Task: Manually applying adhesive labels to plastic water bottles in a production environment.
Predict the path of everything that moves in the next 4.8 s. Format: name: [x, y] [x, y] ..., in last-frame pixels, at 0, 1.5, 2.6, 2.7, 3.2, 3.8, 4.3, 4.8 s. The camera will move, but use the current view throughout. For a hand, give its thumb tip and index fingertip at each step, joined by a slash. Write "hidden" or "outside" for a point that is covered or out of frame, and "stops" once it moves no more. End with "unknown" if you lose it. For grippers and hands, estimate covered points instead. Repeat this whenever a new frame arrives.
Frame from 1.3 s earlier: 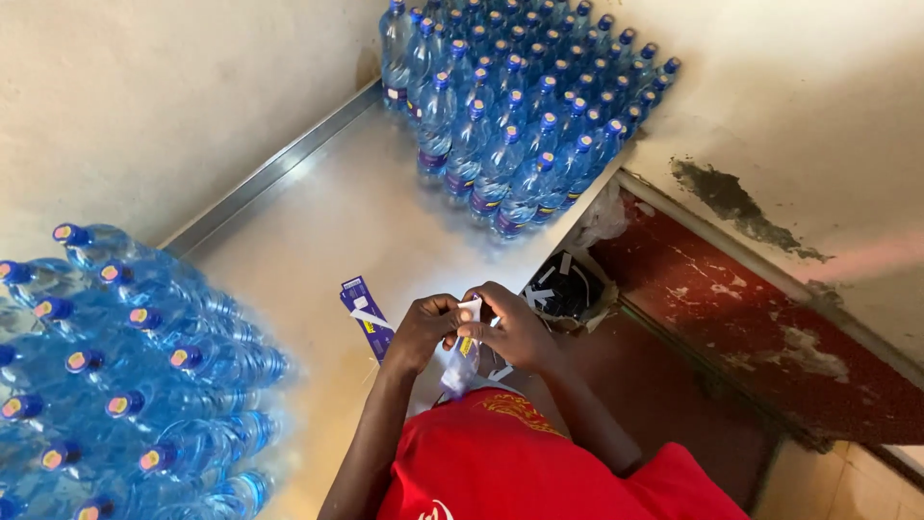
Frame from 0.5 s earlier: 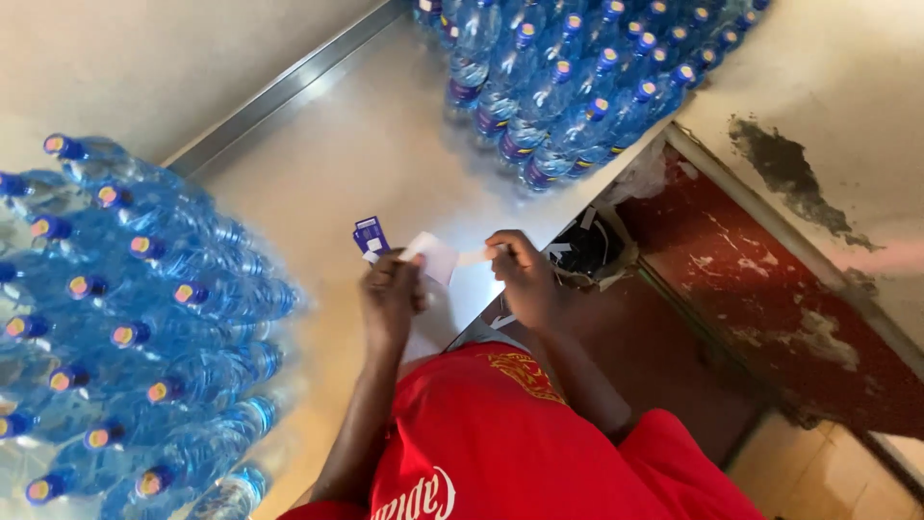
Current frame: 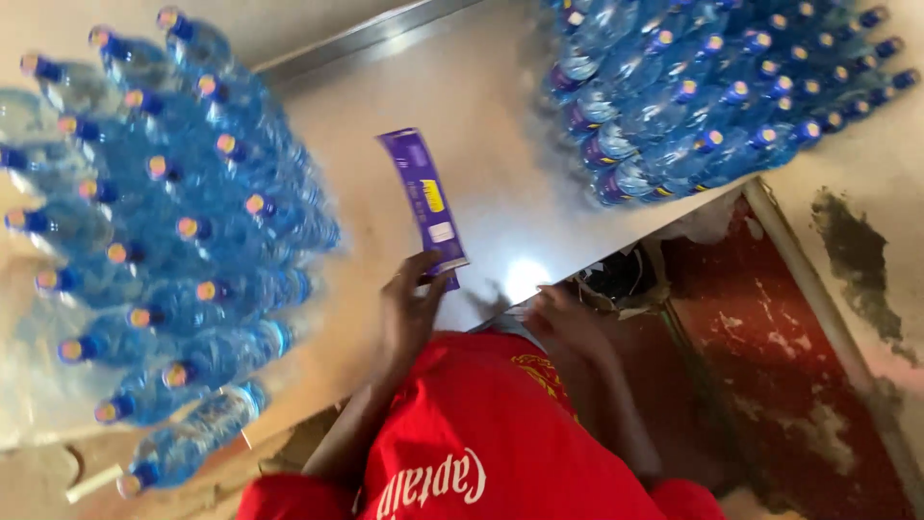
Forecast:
purple adhesive label: [424, 198] [396, 259] [405, 272] [404, 273] [397, 279] [388, 289] [385, 284] [436, 271]
clear blue water bottle: hidden [409, 224] [405, 230] [405, 230] [395, 239] [380, 249] [380, 233] [431, 204]
left hand: [445, 273]/[435, 257] [416, 288]/[382, 264] [390, 264]/[393, 278] [389, 262]/[392, 276] [374, 262]/[380, 273] [396, 293]/[394, 295] [361, 271]/[375, 262] [403, 252]/[412, 241]
right hand: [543, 300]/[538, 288] [438, 238]/[442, 234] [449, 251]/[451, 256] [450, 252]/[451, 257] [419, 256]/[419, 255] [395, 260]/[398, 239] [397, 193]/[357, 215] [432, 172]/[388, 177]

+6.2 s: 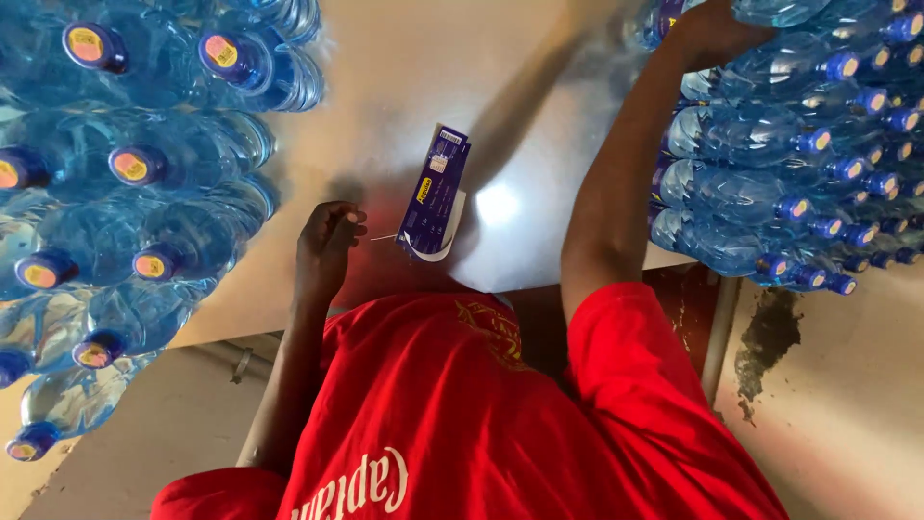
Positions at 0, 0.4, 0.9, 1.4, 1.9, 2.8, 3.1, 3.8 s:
purple adhesive label: [435, 188] [417, 189] [435, 227] [501, 356] [532, 410] [594, 417] [561, 439] [439, 263]
white backing paper strip: hidden hidden hidden hidden [503, 180] [515, 159] [514, 138] [514, 138]
left hand: [350, 218]/[358, 211] [362, 217]/[370, 214] [396, 190]/[407, 176] [500, 242]/[498, 228] [529, 284]/[516, 255] [569, 343]/[584, 323] [547, 313]/[556, 314] [448, 283]/[452, 275]
right hand: [726, 22]/outside [445, 140]/[456, 126] [481, 181]/[472, 173] [535, 274]/[531, 260] [547, 299]/[538, 292] [607, 348]/[596, 342] [568, 337]/[571, 321] [494, 275]/[492, 248]

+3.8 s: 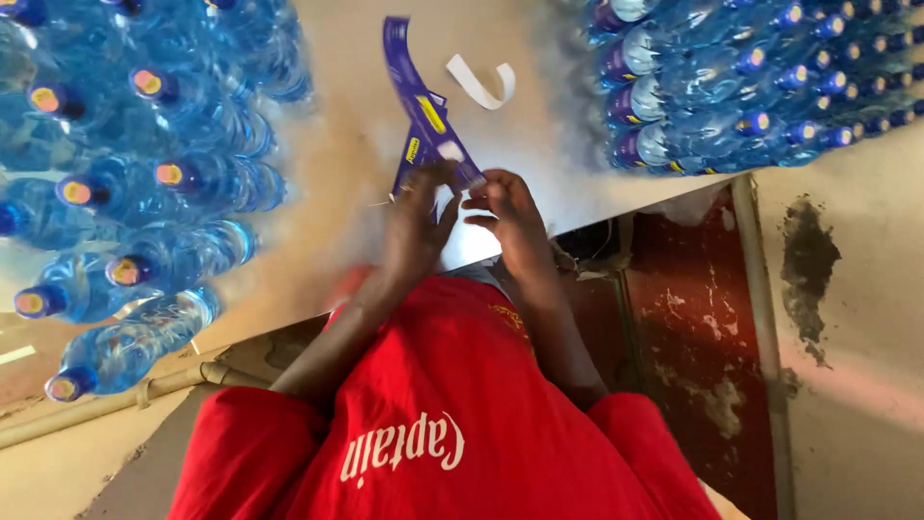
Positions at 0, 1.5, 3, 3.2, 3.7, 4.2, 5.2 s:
purple adhesive label: [426, 110] [363, 170] [347, 190] [341, 187] [328, 170] [344, 178] [494, 130]
clear blue water bottle: hidden [371, 140] [348, 172] [341, 169] [344, 153] [393, 139] [570, 93]
left hand: [451, 192]/[451, 177] [383, 205]/[356, 181] [344, 211]/[353, 215] [355, 216]/[359, 215] [318, 192]/[333, 191] [346, 171]/[341, 176] [389, 153]/[401, 141]
right hand: [494, 189]/[489, 178] [416, 174]/[419, 178] [369, 198]/[370, 178] [360, 168]/[359, 164] [360, 97]/[314, 119] [454, 70]/[363, 84] [570, 97]/[596, 79]

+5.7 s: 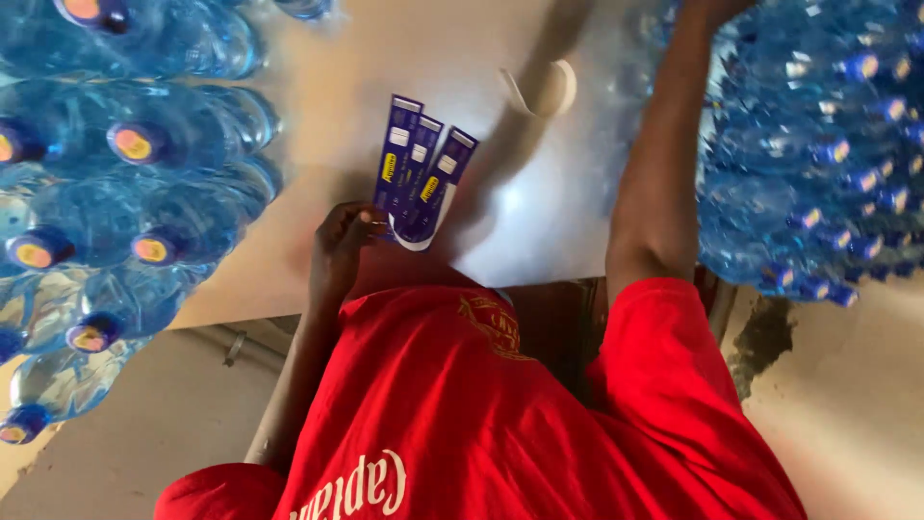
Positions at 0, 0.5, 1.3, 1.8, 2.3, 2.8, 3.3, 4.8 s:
purple adhesive label: [437, 183] [437, 183] [437, 183] [455, 184] [488, 243] [506, 292] [543, 331] [580, 330]
left hand: [366, 211]/[376, 208] [395, 211]/[401, 213] [507, 292]/[506, 286] [455, 300]/[456, 293] [502, 203]/[513, 185] [528, 248]/[526, 229] [559, 293]/[555, 278] [549, 268]/[538, 267]

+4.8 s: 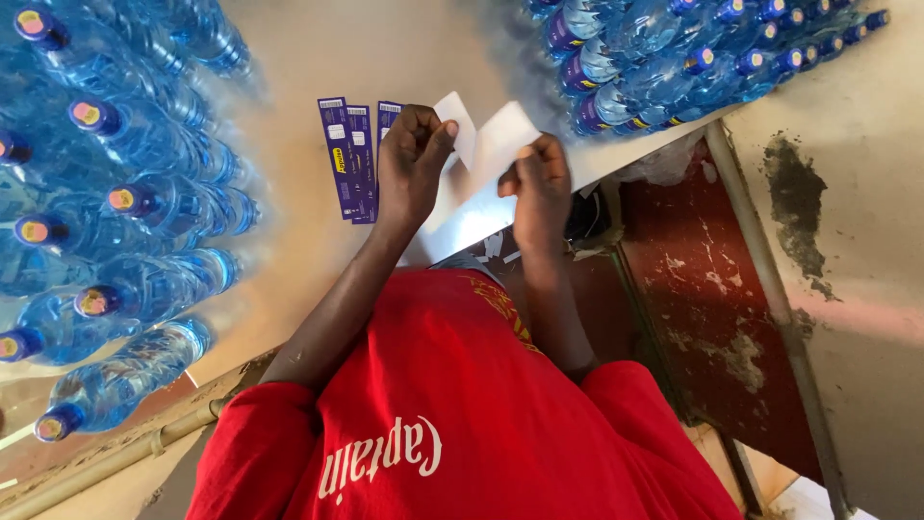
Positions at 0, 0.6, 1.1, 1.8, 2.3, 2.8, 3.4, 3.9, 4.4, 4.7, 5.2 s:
purple adhesive label: [494, 159] [617, 226] [539, 188] [415, 81] [440, 103] [441, 179] [455, 171] [450, 201] [454, 193] [451, 192] [424, 198]
clear blue water bottle: hidden hidden hidden hidden hidden [263, 31] [451, 144] [471, 137] [471, 137] [471, 137] [438, 146]
white backing paper strip: [456, 127] [533, 228] hidden hidden hidden hidden hidden hidden hidden hidden hidden
left hand: [443, 124]/[440, 136] [509, 246]/[500, 236] [533, 171]/[539, 173] [447, 151]/[450, 135] [288, 71]/[202, 49] [263, 16]/outside [469, 159]/[431, 150] [450, 174]/[436, 179] [456, 159]/[448, 170] [450, 162]/[444, 175] [409, 176]/[407, 181]
right hand: [530, 148]/[523, 146] [661, 227]/[662, 213] [557, 184]/[562, 177] [525, 218]/[510, 219] [496, 154]/[505, 150] [505, 173]/[503, 183] [516, 160]/[496, 149] [498, 198]/[495, 209] [499, 193]/[492, 202] [489, 187]/[484, 197] [464, 175]/[451, 170]

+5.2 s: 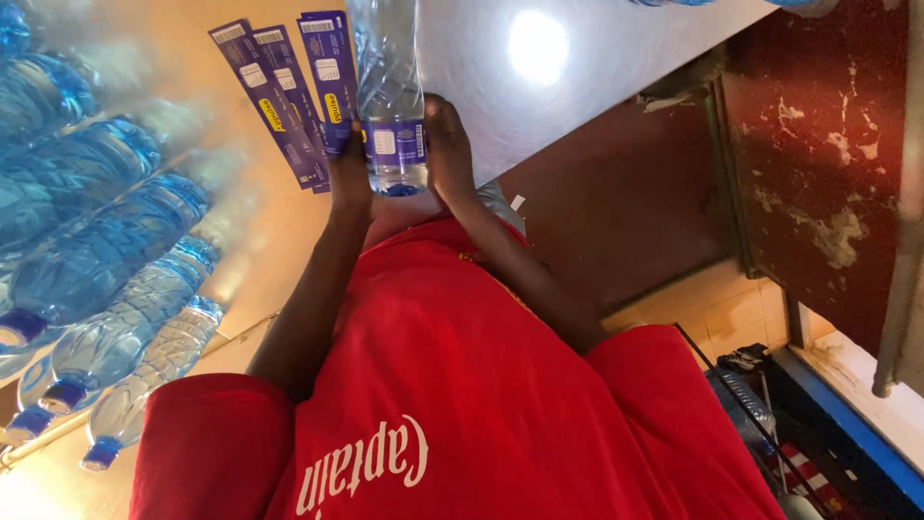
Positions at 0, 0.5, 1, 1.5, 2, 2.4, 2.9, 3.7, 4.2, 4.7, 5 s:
purple adhesive label: [393, 142] [391, 149] [438, 192] [437, 154] [427, 169] [417, 151] hidden hidden hidden hidden hidden
clear blue water bottle: [390, 79] [404, 86] [464, 119] [486, 71] [467, 75] [437, 39] outside hidden hidden hidden hidden
purple adhesive label: [331, 84] [331, 84] [331, 84] [331, 84] [331, 84] [331, 84] [331, 84] [331, 84] [328, 99] [271, 166] [313, 168]
left hand: [363, 122]/[366, 121] [361, 128]/[356, 128] [409, 150]/[405, 155] [468, 165]/[420, 91] [454, 179]/[443, 54] [369, 116]/[428, 68] [302, 32]/[324, 28] [269, 102]/[276, 92] [270, 126]/[281, 117] [293, 84]/[324, 55] [343, 85]/[327, 51]
right hand: [439, 109]/[423, 96] [409, 46]/[406, 34] [538, 55]/[435, 44] [548, 50]/[471, 21] [564, 25]/[448, 6] [496, 28]/outside outside outside [338, 35]/[336, 8] [336, 114]/[329, 115] [398, 124]/[398, 87]

